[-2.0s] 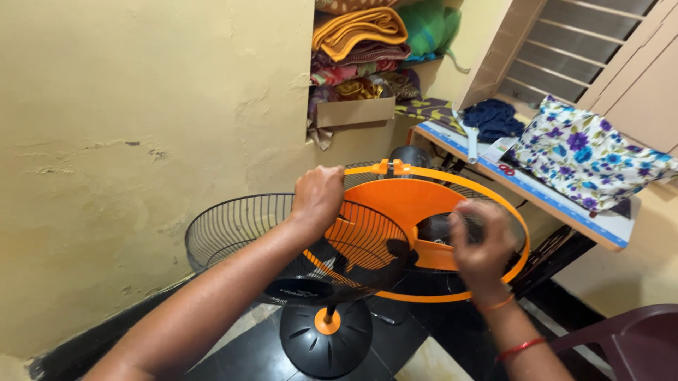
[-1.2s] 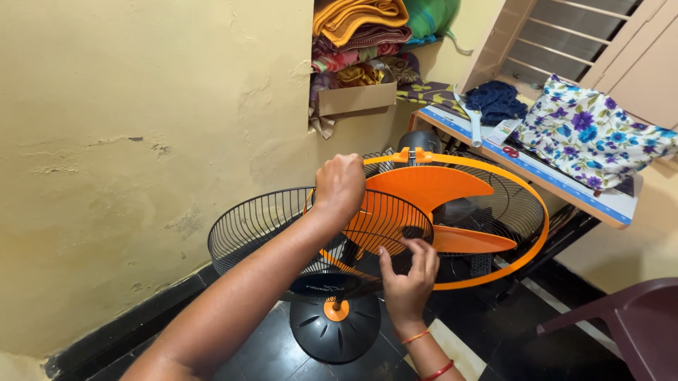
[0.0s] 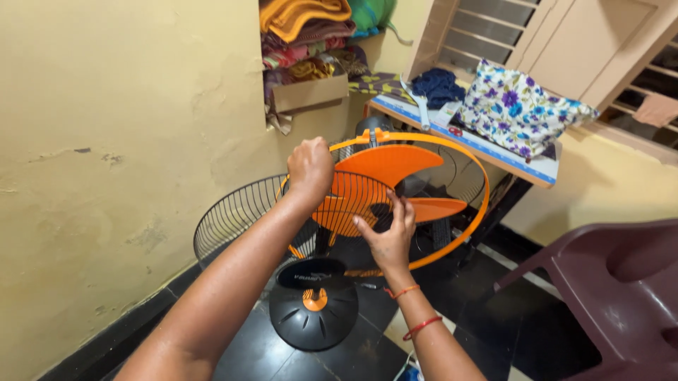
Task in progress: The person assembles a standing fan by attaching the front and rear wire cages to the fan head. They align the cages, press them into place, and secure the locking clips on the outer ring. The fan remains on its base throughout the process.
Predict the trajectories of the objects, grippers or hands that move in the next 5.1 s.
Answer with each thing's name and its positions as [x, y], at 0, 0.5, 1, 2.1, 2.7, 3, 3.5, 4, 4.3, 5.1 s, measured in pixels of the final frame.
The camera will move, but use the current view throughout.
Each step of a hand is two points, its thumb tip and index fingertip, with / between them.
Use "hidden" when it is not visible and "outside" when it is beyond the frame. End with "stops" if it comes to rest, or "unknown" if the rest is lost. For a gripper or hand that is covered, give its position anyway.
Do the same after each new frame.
black wire front fan cage: [301, 231] [358, 229] [394, 211] [402, 267] [421, 281] [427, 288] [442, 308] [462, 358] [479, 335] [465, 361]
orange plastic fan locking ring: [383, 204] [393, 205] [379, 199] [389, 246] [380, 254] [365, 249] [383, 270] [388, 270] [356, 260] [389, 301]
left hand: [319, 149]/[322, 154] [330, 152]/[331, 152] [335, 142]/[335, 145] [377, 193]/[374, 192] [366, 194]/[357, 192] [378, 212]/[367, 206] [390, 230]/[385, 226] [360, 259]/[353, 258] [293, 251]/[296, 249] [330, 312]/[331, 307]
right hand: [355, 220]/[389, 192] [375, 213]/[408, 180] [402, 197]/[432, 161] [427, 257]/[463, 213] [451, 278]/[488, 232] [461, 289]/[504, 250] [452, 314]/[488, 284] [448, 361]/[464, 320] [448, 334]/[454, 293] [506, 296]/[511, 283]

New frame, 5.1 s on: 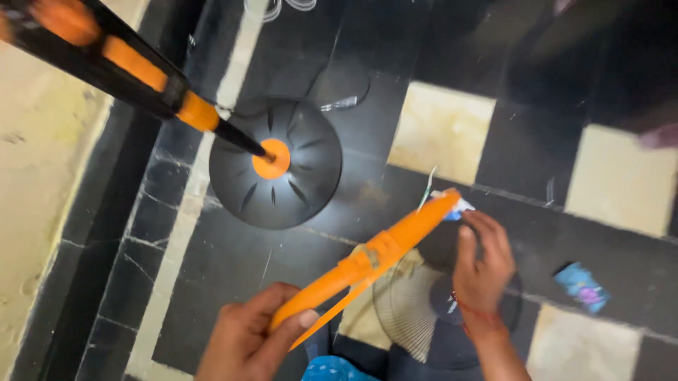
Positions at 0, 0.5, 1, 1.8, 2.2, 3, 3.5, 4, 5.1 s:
orange plastic fan locking ring: [360, 275] [414, 273] [421, 275] [453, 275] [434, 284] [392, 257] [392, 261] [456, 297] [391, 263]
left hand: [306, 317]/[306, 310] [364, 273]/[366, 228] [418, 252]/[422, 222] [402, 235]/[412, 214] [411, 235]/[419, 211] [424, 248]/[426, 234] [420, 245]/[427, 233] [403, 247]/[414, 237] [414, 237]/[418, 229]
right hand: [466, 235]/[466, 221] [438, 270]/[437, 239] [442, 251]/[441, 229] [422, 240]/[427, 212] [432, 242]/[436, 212] [454, 252]/[456, 225] [452, 254]/[466, 234] [436, 268]/[451, 242] [447, 243]/[448, 225]

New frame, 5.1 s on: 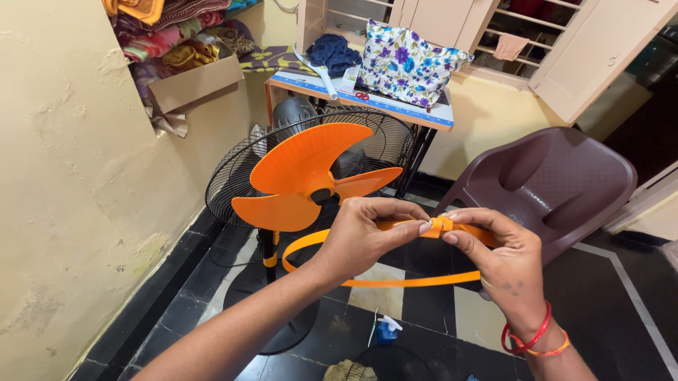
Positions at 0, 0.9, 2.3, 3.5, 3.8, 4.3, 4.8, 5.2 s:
orange plastic fan locking ring: [400, 254] [405, 251] [410, 233] [347, 232] [316, 241] [321, 222] [322, 175] [315, 162]
left hand: [423, 227]/[426, 221] [415, 225]/[419, 215] [397, 210]/[400, 198] [386, 210]/[381, 179] [382, 204]/[379, 180] [317, 154]/[306, 133] [286, 128]/[290, 110] [284, 120]/[291, 103]
right hand: [452, 234]/[452, 218] [444, 231]/[443, 215] [424, 215]/[425, 195] [422, 201]/[422, 181] [413, 196]/[413, 176] [414, 162]/[410, 150] [397, 111]/[391, 99] [397, 110]/[393, 99]

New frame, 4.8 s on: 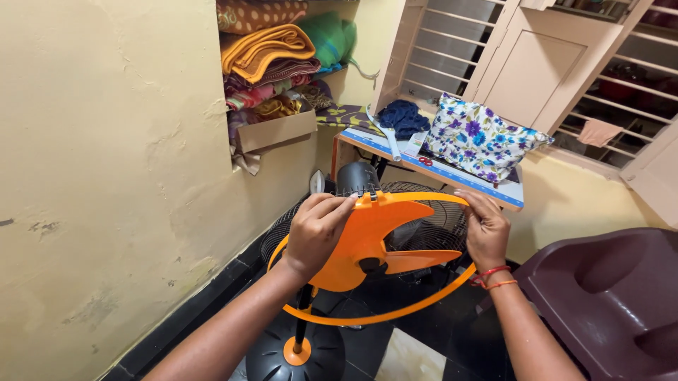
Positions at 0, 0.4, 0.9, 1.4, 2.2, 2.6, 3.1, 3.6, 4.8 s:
orange plastic fan locking ring: [373, 258] [368, 244] [369, 243] [369, 246] [368, 243] [370, 242] [371, 244] [370, 267] [372, 244]
left hand: [347, 210]/[355, 195] [347, 202]/[357, 188] [348, 208]/[353, 195] [348, 212]/[355, 199] [357, 218]/[361, 205] [353, 217]/[359, 203] [351, 218]/[358, 205] [356, 222]/[357, 206] [358, 225]/[362, 205]
right hand: [463, 204]/[458, 192] [463, 203]/[460, 191] [461, 207]/[456, 193] [466, 208]/[465, 197] [470, 209]/[469, 199] [470, 210]/[473, 200] [480, 211]/[478, 203] [480, 211]/[474, 201] [477, 216]/[476, 205]

